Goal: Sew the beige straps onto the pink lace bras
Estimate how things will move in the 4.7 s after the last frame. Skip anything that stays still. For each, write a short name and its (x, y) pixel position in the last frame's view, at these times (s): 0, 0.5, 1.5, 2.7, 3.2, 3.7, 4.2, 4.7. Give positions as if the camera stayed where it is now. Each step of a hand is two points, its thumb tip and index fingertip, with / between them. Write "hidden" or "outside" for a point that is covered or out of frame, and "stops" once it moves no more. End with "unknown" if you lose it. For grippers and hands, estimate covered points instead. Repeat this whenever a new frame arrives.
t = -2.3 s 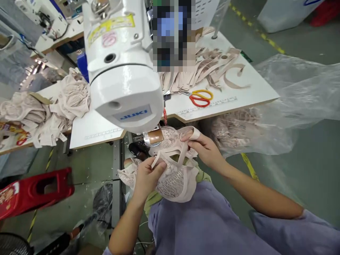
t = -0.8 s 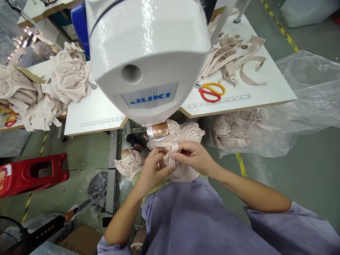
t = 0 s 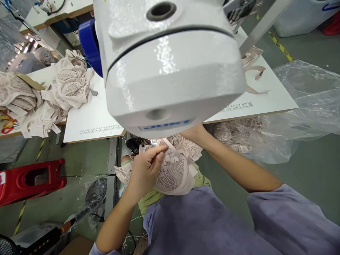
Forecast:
pink lace bra: (173, 170) (174, 170) (174, 164) (177, 156) (175, 155) (182, 154) stops
left hand: (162, 153)/(167, 148) (166, 153)/(170, 148) (163, 146)/(167, 142) (157, 149)/(160, 145) (153, 151)/(151, 141) (176, 156)/(171, 141) (173, 154)/(171, 138) (169, 154)/(167, 140)
right hand: (166, 122)/(171, 122) (164, 121)/(172, 123) (164, 122)/(172, 122) (163, 121)/(162, 119) (166, 120)/(164, 119) (166, 120)/(165, 121) (165, 118)/(164, 118) (166, 118)/(164, 116)

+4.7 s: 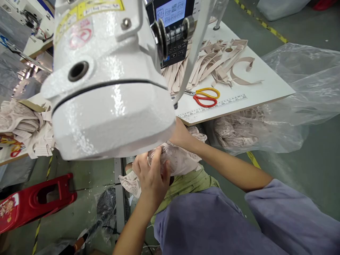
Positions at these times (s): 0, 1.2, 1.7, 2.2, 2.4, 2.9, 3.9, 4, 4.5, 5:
pink lace bra: (176, 159) (166, 161) (180, 172) (175, 186) (167, 186) (173, 167) (164, 176) (158, 176) (148, 178) (154, 177)
beige strap: hidden hidden (169, 145) (161, 171) (107, 179) (122, 182) hidden hidden (163, 179) (165, 172)
left hand: (164, 161)/(160, 148) (125, 156)/(133, 151) (127, 162)/(137, 157) (139, 166)/(144, 177) (68, 174)/(65, 184) (90, 174)/(91, 180) (180, 198)/(182, 183) (164, 186)/(177, 175) (160, 182)/(163, 196) (154, 177)/(160, 180)
right hand: (157, 126)/(154, 124) (161, 148)/(163, 136) (168, 152)/(167, 149) (179, 180)/(176, 177) (188, 179)/(188, 181) (193, 160)/(195, 154) (170, 160)/(172, 161) (166, 167)/(168, 167) (165, 184)/(161, 172) (174, 170)/(171, 170)

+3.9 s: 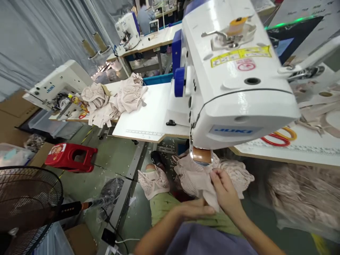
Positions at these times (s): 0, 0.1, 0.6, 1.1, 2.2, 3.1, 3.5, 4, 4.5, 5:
pink lace bra: (199, 181) (193, 177) (183, 174) (191, 175) (198, 173) (203, 171) (203, 169) (203, 169) (203, 167) (193, 156)
beige strap: hidden hidden (199, 183) (205, 177) (218, 184) (226, 179) (225, 178) (227, 176) (226, 159) (213, 152)
left hand: (217, 206)/(216, 198) (202, 187)/(214, 187) (199, 181)/(194, 197) (194, 174)/(197, 180) (213, 183)/(210, 186) (213, 181)/(214, 182) (217, 177)/(212, 178) (218, 175)/(214, 174) (171, 168)/(178, 145) (190, 171)/(201, 160)
right hand: (212, 170)/(211, 173) (206, 173)/(206, 176) (200, 187)/(197, 176) (216, 179)/(211, 179) (213, 186)/(209, 189) (221, 182)/(222, 178) (218, 178)/(213, 180) (221, 177)/(216, 178) (218, 167)/(211, 166) (214, 154)/(224, 157)

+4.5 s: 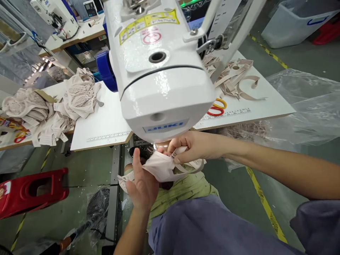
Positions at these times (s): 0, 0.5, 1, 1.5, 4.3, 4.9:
pink lace bra: (162, 166) (156, 153) (161, 153) (162, 153) hidden (181, 173)
beige strap: (179, 152) (171, 144) (179, 143) hidden hidden hidden
left hand: (129, 183)/(137, 149) (159, 167)/(165, 154) (165, 164)/(168, 146) (163, 161)/(168, 146) unknown
right hand: (173, 162)/(169, 162) (171, 147)/(179, 148) (172, 144)/(169, 146) (174, 143)/(170, 144) (177, 138)/(174, 131) (188, 183)/(186, 188)

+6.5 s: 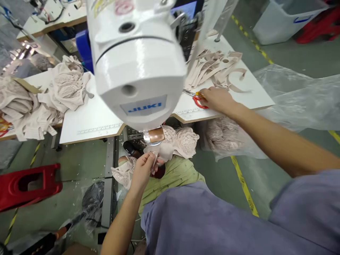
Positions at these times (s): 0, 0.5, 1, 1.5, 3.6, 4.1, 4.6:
pink lace bra: (167, 147) (160, 151) (160, 152) (155, 152) hidden (178, 143) (157, 147)
beige strap: (154, 156) (153, 157) (151, 158) (147, 159) hidden hidden (167, 130)
red and yellow scissors: (198, 98) (183, 165) (185, 168) (174, 170) (208, 83) stops
left hand: (155, 154)/(160, 162) (153, 154)/(159, 162) (150, 158)/(154, 163) (149, 157)/(151, 164) unknown
right hand: (201, 100)/(203, 95) (185, 172)/(180, 163) (187, 174)/(181, 165) (175, 173)/(170, 164) unknown

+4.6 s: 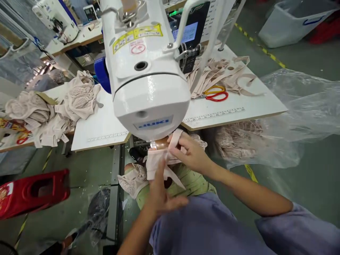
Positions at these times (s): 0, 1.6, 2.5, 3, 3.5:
pink lace bra: (165, 156) (166, 152) (163, 151) (167, 148) (186, 165)
beige strap: (175, 139) hidden hidden hidden (185, 154)

